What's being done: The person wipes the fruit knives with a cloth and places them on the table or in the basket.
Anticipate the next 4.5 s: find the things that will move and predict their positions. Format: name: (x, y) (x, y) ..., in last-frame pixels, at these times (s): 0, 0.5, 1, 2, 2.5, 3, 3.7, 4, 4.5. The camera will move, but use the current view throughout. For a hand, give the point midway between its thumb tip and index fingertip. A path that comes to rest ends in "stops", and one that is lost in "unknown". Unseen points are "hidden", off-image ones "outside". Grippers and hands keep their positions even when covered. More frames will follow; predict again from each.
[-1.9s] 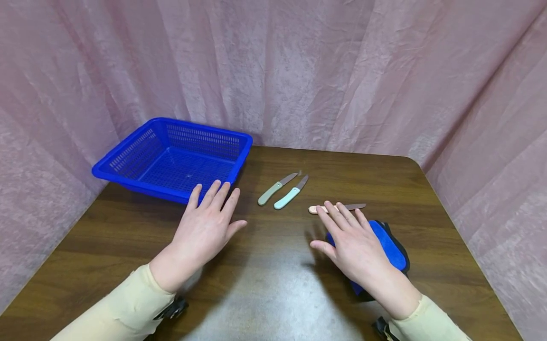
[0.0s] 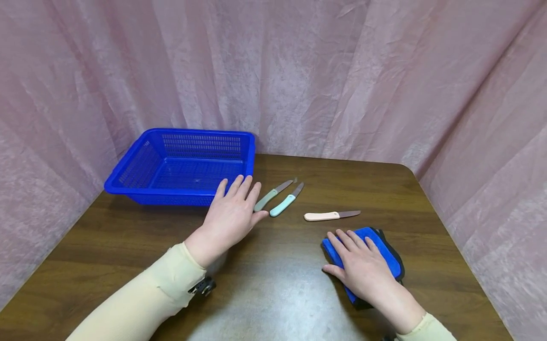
blue cloth with black trim: (364, 262) (364, 262) (364, 262) (366, 264) (369, 264) (373, 263) (380, 263) stops
left hand: (261, 198) (261, 200) (275, 208) (299, 210) (307, 212) (312, 213) (321, 216) (322, 216) (318, 213)
right hand: (323, 249) (324, 246) (329, 248) (327, 249) (333, 249) (343, 244) (352, 240) stops

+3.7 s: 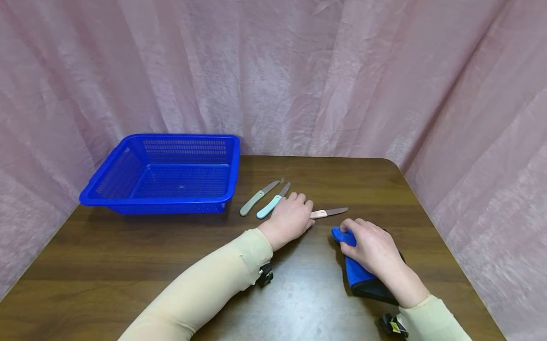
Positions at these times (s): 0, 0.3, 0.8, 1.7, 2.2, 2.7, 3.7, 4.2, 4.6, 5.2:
cream-handled fruit knife: (321, 213) (321, 214) (319, 214) (291, 206) (273, 208) (260, 208) stops
blue cloth with black trim: (364, 262) (365, 262) (367, 264) (354, 254) (341, 242) (327, 235) (305, 225) (299, 229) stops
left hand: (308, 216) (308, 216) (305, 212) (276, 210) (258, 214) (245, 215) (240, 214) (241, 213) (244, 214) (245, 214)
right hand: (339, 238) (340, 238) (341, 239) (333, 225) (323, 212) (306, 204) (282, 195) (271, 198) stops

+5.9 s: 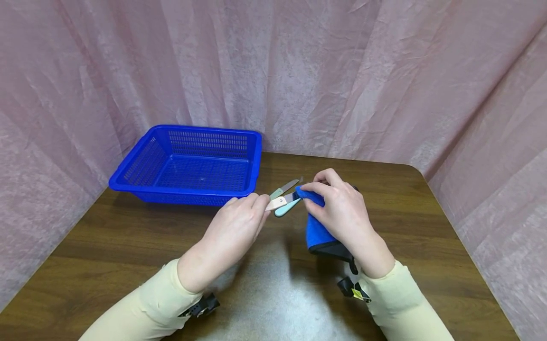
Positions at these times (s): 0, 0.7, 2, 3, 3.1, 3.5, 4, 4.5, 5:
blue cloth with black trim: (326, 225) (333, 221) (320, 230) (319, 231) (320, 231) (323, 228) (328, 224) (332, 222) (338, 219)
right hand: (302, 194) (311, 188) (293, 198) (293, 199) (294, 198) (298, 195) (304, 192) (310, 189) (319, 186)

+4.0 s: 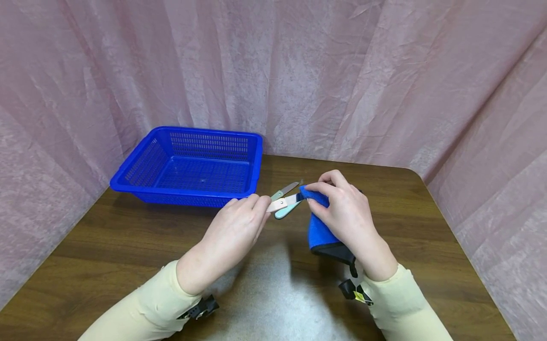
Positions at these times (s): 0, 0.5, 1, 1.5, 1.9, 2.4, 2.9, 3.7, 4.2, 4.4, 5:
blue cloth with black trim: (328, 226) (332, 224) (338, 221) (337, 223) (334, 226) (330, 229) (327, 230) (325, 231) (324, 232) (324, 232) (318, 237)
left hand: (266, 213) (265, 212) (263, 211) (262, 207) (262, 207) (259, 206) (260, 207) (258, 203) (262, 204) (264, 205) (269, 211)
right hand: (305, 194) (311, 191) (320, 188) (318, 188) (312, 191) (306, 195) (302, 197) (300, 199) (299, 199) (298, 200) (291, 206)

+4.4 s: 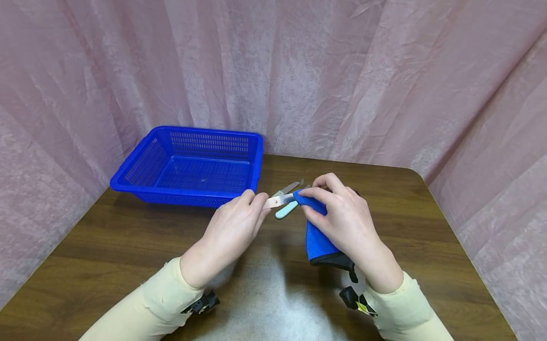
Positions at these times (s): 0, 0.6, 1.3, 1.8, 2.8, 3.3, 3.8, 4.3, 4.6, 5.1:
blue cloth with black trim: (326, 232) (320, 237) (319, 237) (321, 235) (328, 231) (332, 228) (336, 225) (326, 231) (320, 236) (317, 239)
right hand: (299, 200) (292, 206) (291, 206) (295, 204) (305, 198) (312, 194) (318, 192) (303, 198) (294, 204) (290, 207)

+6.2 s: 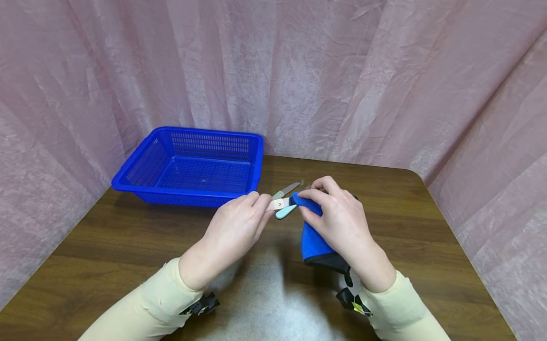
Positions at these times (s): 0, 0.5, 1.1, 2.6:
blue cloth with black trim: (322, 234) (326, 231) (334, 226) (338, 223)
right hand: (297, 201) (303, 198) (315, 191) (320, 188)

